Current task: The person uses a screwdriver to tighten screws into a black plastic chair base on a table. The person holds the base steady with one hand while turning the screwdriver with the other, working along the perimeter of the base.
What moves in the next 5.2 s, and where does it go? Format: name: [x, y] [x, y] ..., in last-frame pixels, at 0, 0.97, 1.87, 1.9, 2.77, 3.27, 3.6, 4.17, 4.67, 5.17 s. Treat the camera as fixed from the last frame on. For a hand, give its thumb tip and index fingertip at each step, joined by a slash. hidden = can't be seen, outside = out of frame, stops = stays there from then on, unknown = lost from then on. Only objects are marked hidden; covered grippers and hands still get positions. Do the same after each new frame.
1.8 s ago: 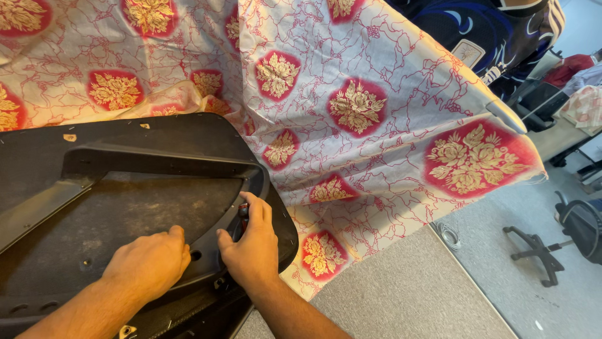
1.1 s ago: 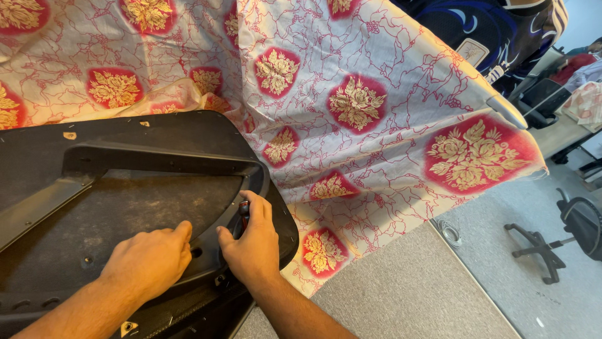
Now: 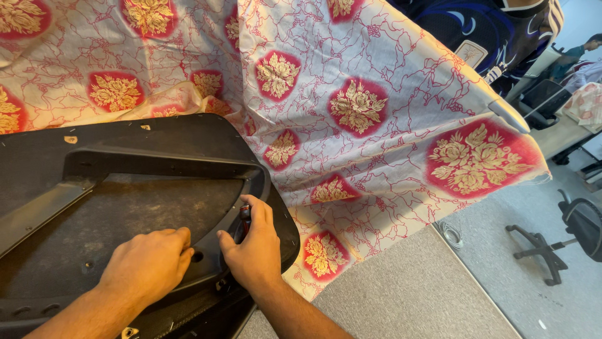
dark-handled screwdriver: [245, 216] [246, 218] [249, 218] [249, 218] [195, 271] [232, 239] [261, 233] [231, 219] [232, 220] [229, 216]
black plastic chair armrest with holes: [157, 166] [156, 165] [160, 166] [159, 166] [166, 181] [167, 175] [164, 183] [160, 181] stops
left hand: [191, 250]/[178, 252] [53, 215]/[51, 222] unknown
right hand: [220, 235]/[245, 196] [219, 235]/[246, 198] [223, 235]/[248, 199] [224, 235]/[248, 199] [169, 292]/[193, 248] [230, 244]/[228, 222] [260, 207]/[265, 186] [228, 214]/[248, 185] [232, 214]/[253, 189] [217, 216]/[247, 192]

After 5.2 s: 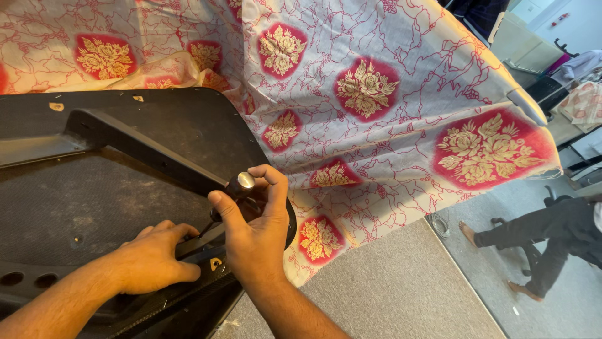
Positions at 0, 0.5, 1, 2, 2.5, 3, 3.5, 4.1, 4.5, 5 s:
dark-handled screwdriver: [229, 198] [231, 203] [227, 198] [214, 188] [217, 193] [222, 190] [218, 187] [221, 190] [226, 190] [226, 188]
right hand: [216, 197]/[248, 174] [228, 199]/[247, 164] [219, 198]/[233, 163] [207, 191]/[223, 153] [214, 189]/[223, 156] [213, 188]/[231, 156] [207, 185]/[223, 151] [216, 188]/[230, 153] [223, 191]/[236, 153] [217, 187]/[235, 155]

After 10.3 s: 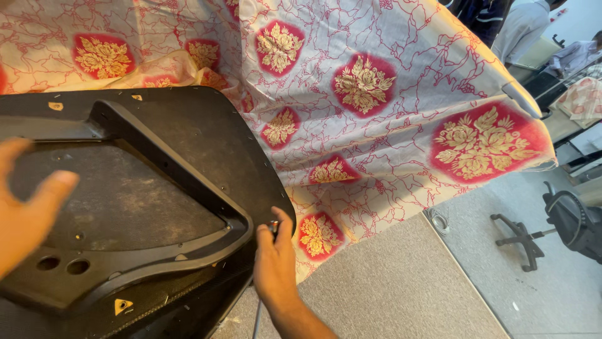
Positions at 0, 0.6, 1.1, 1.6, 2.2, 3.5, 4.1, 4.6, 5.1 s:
dark-handled screwdriver: [273, 231] [268, 202] [264, 201] [266, 202] [255, 197] [263, 191] [258, 188] [255, 189] [260, 195]
right hand: [255, 226]/[271, 206] [271, 191]/[289, 174] [269, 190]/[287, 176] [266, 191]/[291, 180] [253, 191]/[268, 166] [253, 186]/[272, 158] [254, 186]/[273, 154] [254, 186]/[266, 157] [260, 191]/[268, 163]

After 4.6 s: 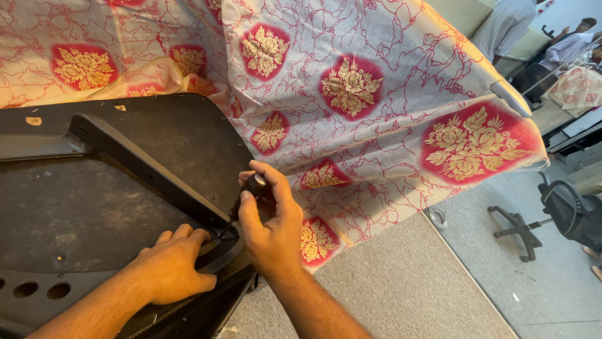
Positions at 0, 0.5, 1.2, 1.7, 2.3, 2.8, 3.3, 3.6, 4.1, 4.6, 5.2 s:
dark-handled screwdriver: [244, 199] [249, 205] [244, 200] [238, 205] [240, 198] [251, 207] [251, 204] [249, 205] [271, 194] [247, 234] [247, 237]
left hand: [208, 286]/[205, 242] [208, 286]/[205, 242] [207, 287]/[205, 243] [208, 287]/[203, 243] [208, 288]/[205, 242] [207, 287]/[205, 242] [207, 286]/[204, 242] [206, 286]/[204, 241] [227, 261]/[205, 239] [219, 243]/[217, 239] [219, 244]/[210, 245]
right hand: [241, 195]/[253, 165] [249, 200]/[255, 171] [240, 187]/[253, 161] [229, 191]/[244, 167] [238, 187]/[252, 160] [253, 199]/[260, 170] [250, 200]/[265, 169] [248, 203]/[263, 172] [282, 190]/[303, 157] [230, 239]/[243, 218] [228, 241]/[236, 223]

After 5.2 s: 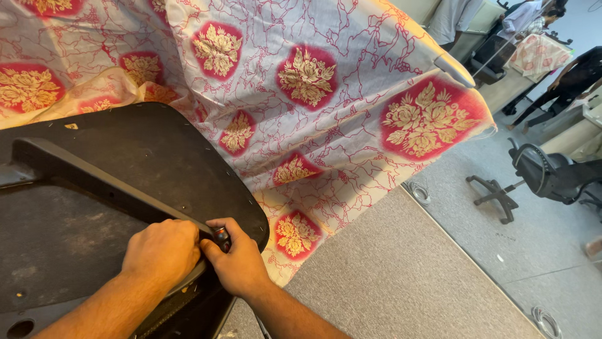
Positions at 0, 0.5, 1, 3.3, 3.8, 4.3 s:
dark-handled screwdriver: [222, 238] [222, 238] [223, 240] [230, 242] [223, 241] [143, 220]
black plastic chair armrest with holes: [115, 190] [115, 191] [116, 192] [119, 191] [120, 193] [43, 164]
right hand: [202, 245]/[209, 226] [202, 244]/[210, 226] [203, 245]/[209, 226] [209, 241]/[213, 231] [203, 246]/[213, 228] [151, 176]/[141, 155]

